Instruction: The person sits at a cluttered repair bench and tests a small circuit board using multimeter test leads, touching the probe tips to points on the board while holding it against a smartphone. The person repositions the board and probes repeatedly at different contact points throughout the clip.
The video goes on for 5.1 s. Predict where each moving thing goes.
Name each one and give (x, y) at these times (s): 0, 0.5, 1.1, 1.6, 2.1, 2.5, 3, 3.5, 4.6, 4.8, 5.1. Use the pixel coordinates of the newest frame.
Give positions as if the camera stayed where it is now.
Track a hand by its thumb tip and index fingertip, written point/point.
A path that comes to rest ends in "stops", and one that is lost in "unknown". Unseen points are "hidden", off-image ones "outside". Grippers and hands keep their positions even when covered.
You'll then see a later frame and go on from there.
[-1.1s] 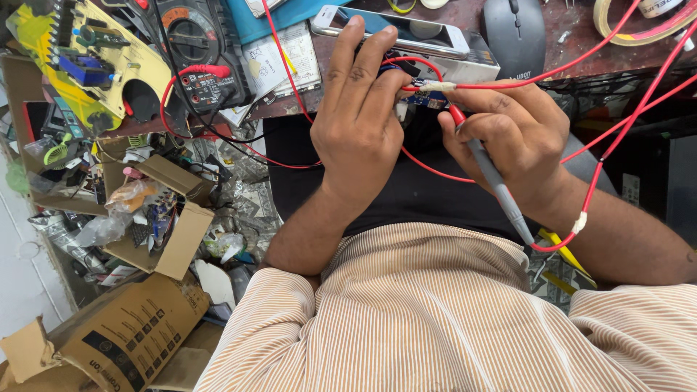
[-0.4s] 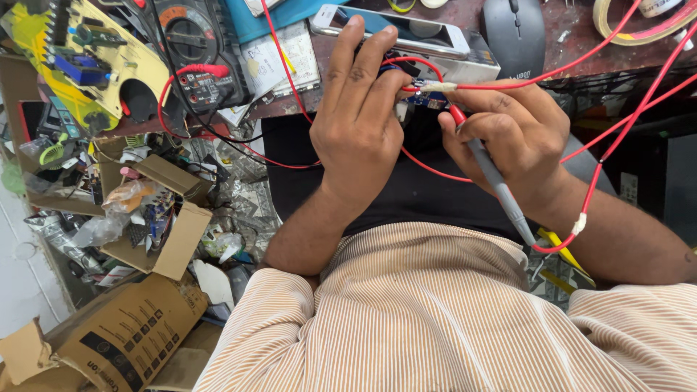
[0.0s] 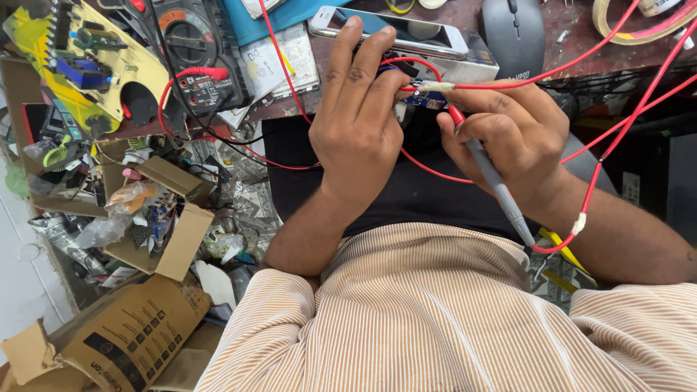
grey and red multimeter probe: (489, 172) (489, 171) (496, 152) (510, 146) (536, 121) outside (513, 99) (498, 81) (507, 87) (504, 82) (504, 88)
red test lead with taped tip: (468, 86) (471, 89) (453, 66) (444, 79) (470, 78) (514, 75) (560, 71) (536, 66) (543, 62) (531, 58) (531, 63)
white smartphone: (392, 33) (393, 32) (393, 7) (386, 19) (382, 25) (385, 32) (391, 28) (389, 23) (399, 27) (406, 27) (410, 28)
small blue circuit board: (424, 97) (422, 94) (425, 61) (418, 71) (414, 78) (410, 89) (408, 86) (408, 81) (424, 79) stops
flat silver pack with orange label: (470, 65) (471, 65) (449, 46) (441, 55) (427, 61) (433, 74) (420, 77) (399, 65) (412, 62) stops
red USB cable with white plug: (430, 170) (430, 170) (420, 150) (417, 154) (419, 165) (419, 165) (417, 153) (402, 143) (424, 154) (418, 151) (420, 157)
left hand: (391, 78)/(395, 76) (391, 75)/(395, 76) (374, 51)/(378, 55) (375, 63)/(371, 73) (395, 79)/(377, 76) (369, 73)/(370, 63) (363, 73)/(365, 65) (600, 378)/(645, 316) (270, 113)/(294, 103) (370, 94)/(360, 98) (416, 98)/(392, 96)
right hand: (439, 112)/(473, 123) (440, 114)/(476, 124) (449, 104)/(486, 104) (471, 93)/(482, 93) (485, 85)/(472, 55) outside/(652, 5) (477, 44)/(491, 40) (459, 54)/(474, 44) (472, 47)/(486, 41) (470, 44)/(480, 38) (473, 48)/(482, 45)

